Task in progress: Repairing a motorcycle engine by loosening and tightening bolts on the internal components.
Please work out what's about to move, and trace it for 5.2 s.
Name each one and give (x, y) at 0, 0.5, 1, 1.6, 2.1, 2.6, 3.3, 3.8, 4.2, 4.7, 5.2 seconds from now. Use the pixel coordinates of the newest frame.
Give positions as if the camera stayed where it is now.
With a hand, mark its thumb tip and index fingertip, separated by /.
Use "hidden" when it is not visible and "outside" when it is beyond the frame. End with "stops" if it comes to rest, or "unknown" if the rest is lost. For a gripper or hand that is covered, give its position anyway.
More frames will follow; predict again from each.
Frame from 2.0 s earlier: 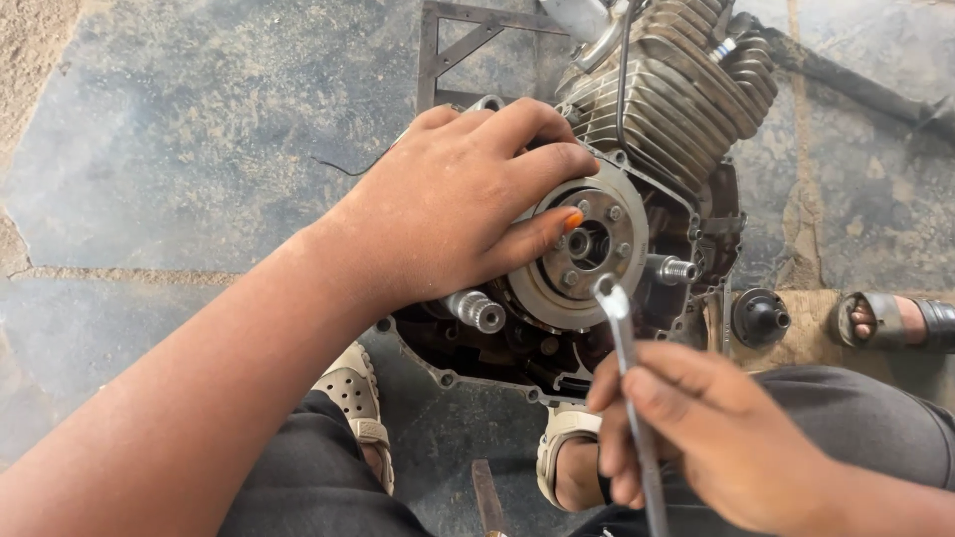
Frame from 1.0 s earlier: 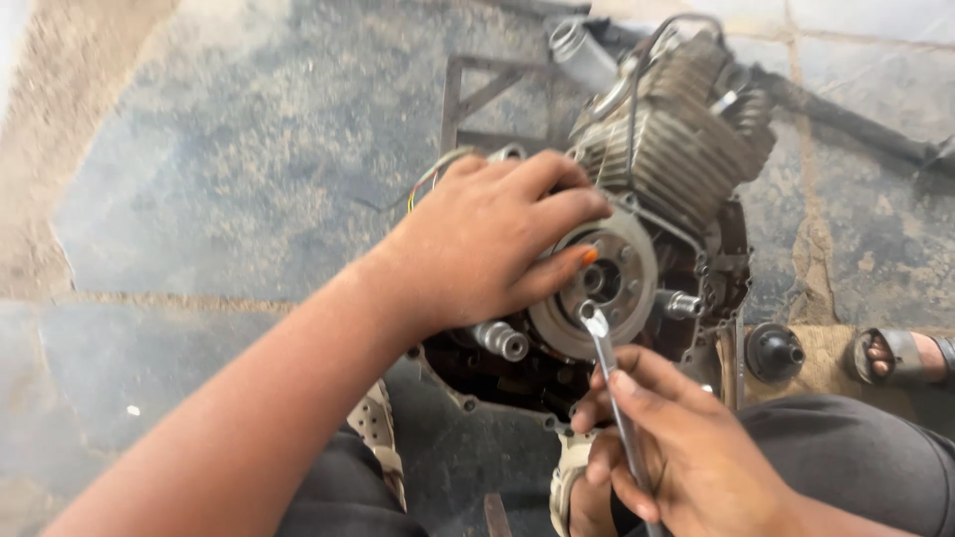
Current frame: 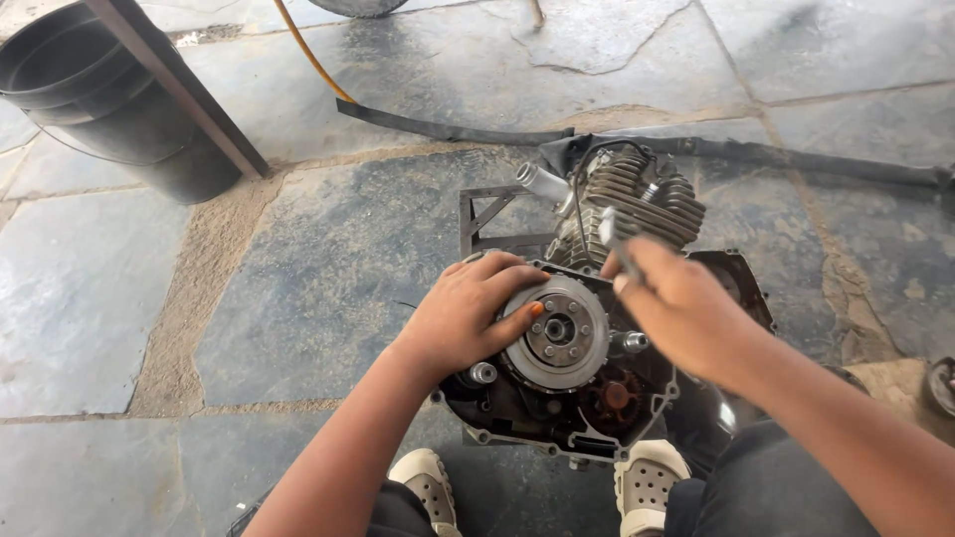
silver double-ended ring spanner: (630, 265) (619, 341) (609, 335) (634, 354) (624, 373) (662, 393) (655, 277) (560, 259) (586, 228) (479, 285) (541, 259)
left hand: (537, 312)/(542, 276) (534, 306)/(533, 272) (529, 306)/(529, 273) (531, 332)/(537, 303) (520, 352)/(533, 318) (539, 370)/(570, 308) (551, 376)/(575, 323) (552, 381)/(574, 326) (557, 396)/(571, 331) (559, 387)/(556, 360) (567, 387)/(568, 339)
right hand: (622, 278)/(618, 284) (584, 339)/(599, 325) (586, 341)/(590, 320) (592, 351)/(589, 321) (611, 383)/(600, 332) (607, 359)/(617, 382) (597, 274)/(621, 266) (539, 230)/(566, 221) (561, 264)/(594, 275) (535, 317)/(524, 279) (589, 293)/(580, 282)

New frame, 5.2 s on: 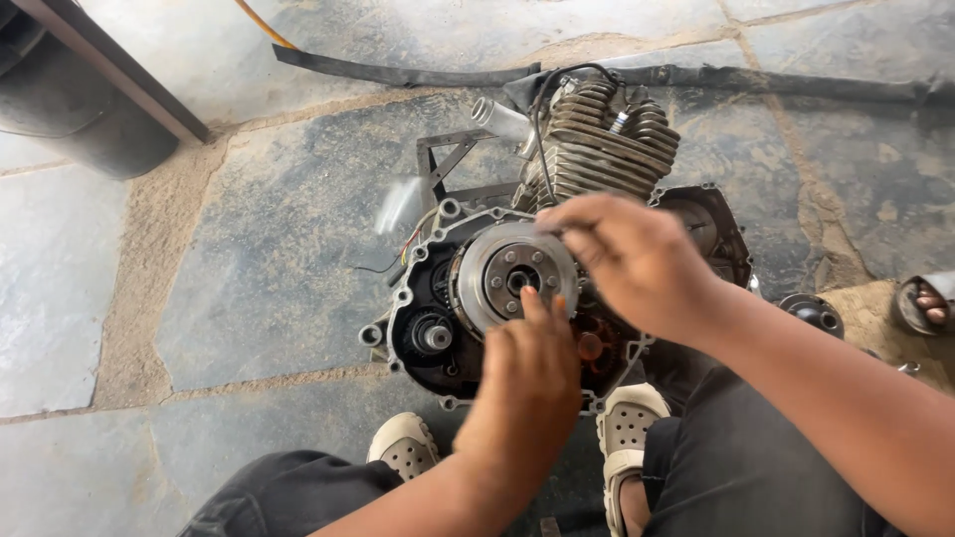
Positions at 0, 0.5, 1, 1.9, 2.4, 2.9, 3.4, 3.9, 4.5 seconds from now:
silver double-ended ring spanner: (500, 218) (688, 217) (655, 245) (630, 220) (633, 211) (629, 203) (619, 198) (625, 197) (575, 187)
left hand: (545, 359)/(541, 305) (491, 323)/(482, 278) (484, 308)/(490, 259) (486, 344)/(522, 270) (491, 356)/(530, 277) (499, 354)/(525, 273) (507, 353)/(536, 274) (510, 360)/(527, 291) (520, 361)/(523, 289)
right hand: (560, 252)/(549, 241) (611, 249)/(600, 247) (645, 225)/(636, 236) (639, 175)/(632, 188) (645, 166)/(634, 181) (631, 179)/(616, 199) (623, 179)/(614, 183) (634, 175)/(626, 183) (554, 207)/(551, 193)

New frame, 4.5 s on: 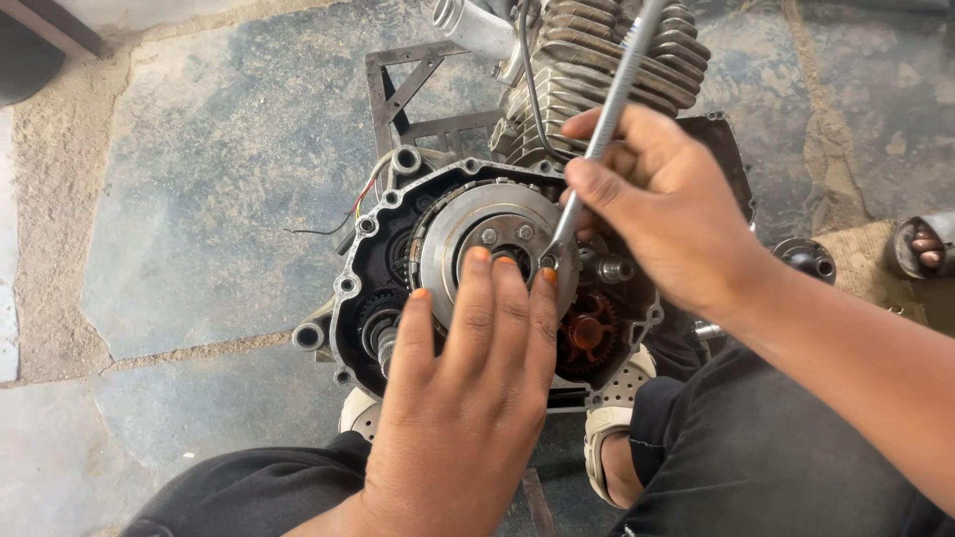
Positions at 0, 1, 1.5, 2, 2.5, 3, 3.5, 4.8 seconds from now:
silver double-ended ring spanner: (604, 131) (748, 57) (699, 217) (648, 168) (606, 172) (412, 168) (522, 221) (618, 175)
left hand: (532, 367)/(533, 274) (529, 366)/(542, 314) (458, 304)/(471, 238) (467, 334)/(490, 264) (500, 373)/(499, 316) (549, 404)/(535, 362) (519, 344)/(532, 320) (519, 355)/(532, 299)
right hand: (576, 162)/(568, 139) (617, 168)/(617, 157) (572, 212)/(543, 219) (565, 231)/(580, 229) (540, 219)/(561, 221) (412, 206)/(431, 149) (502, 235)/(489, 224) (637, 145)/(627, 130)

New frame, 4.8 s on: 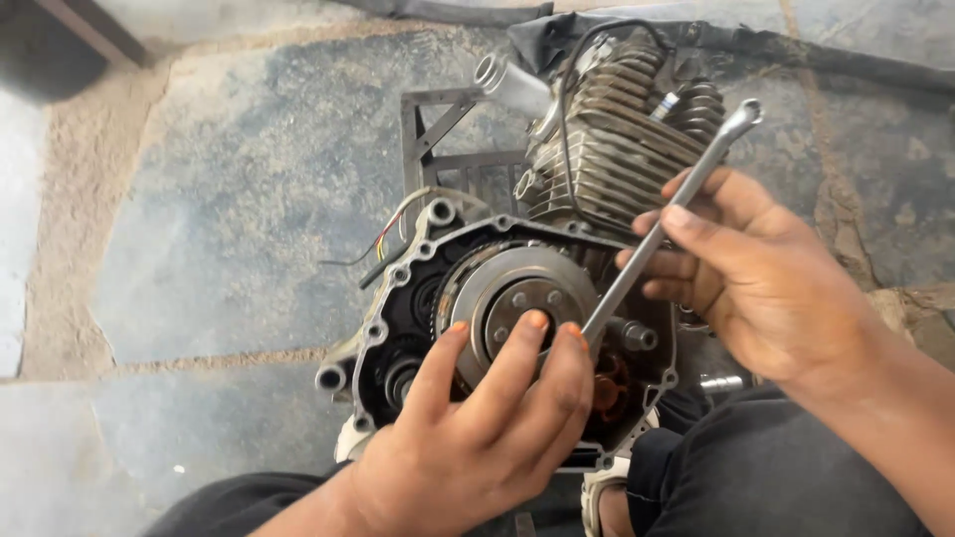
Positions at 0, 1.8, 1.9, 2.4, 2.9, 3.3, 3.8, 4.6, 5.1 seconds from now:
silver double-ended ring spanner: (660, 231) (508, 261) (494, 269) (700, 367) (521, 439) (536, 456) (584, 462) (633, 423) (654, 349)
left hand: (558, 402)/(574, 350) (602, 362)/(603, 339) (593, 373)/(594, 350) (612, 514)/(605, 450) (594, 510)/(556, 518) outside/(570, 526) (518, 530)/(501, 486) (464, 406)/(432, 380) (449, 419)/(419, 397)
right hand: (681, 206)/(672, 190) (545, 288)/(523, 250) (559, 282)/(536, 253) (683, 307)/(673, 287) (486, 360)/(469, 345) (506, 431)/(500, 422) (555, 412)/(550, 413) (574, 387)/(576, 396) (624, 371)/(606, 325)

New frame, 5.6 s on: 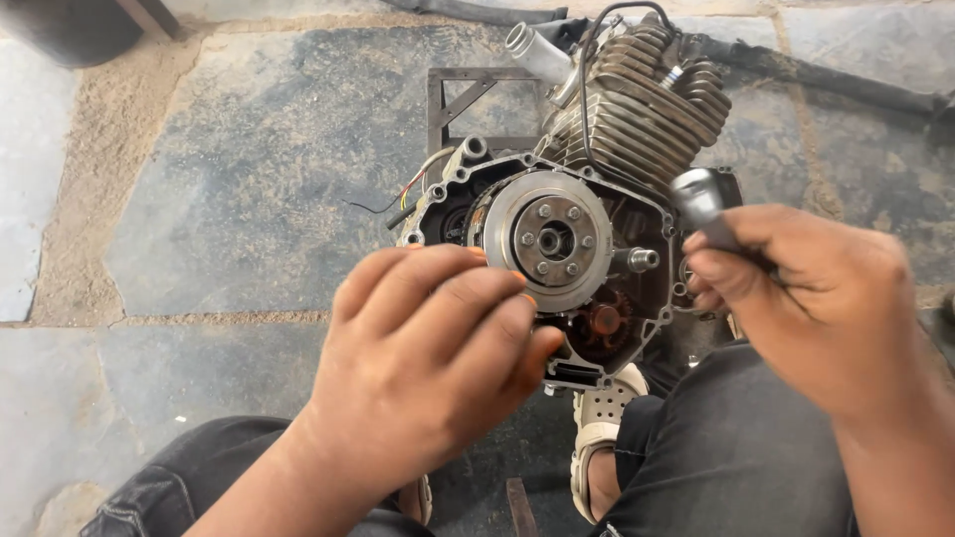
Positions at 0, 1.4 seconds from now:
silver double-ended ring spanner: (739, 254) (642, 398)
left hand: (543, 324)/(520, 303) (456, 234)/(429, 223)
right hand: (696, 266)/(687, 251) (649, 347)/(626, 356)

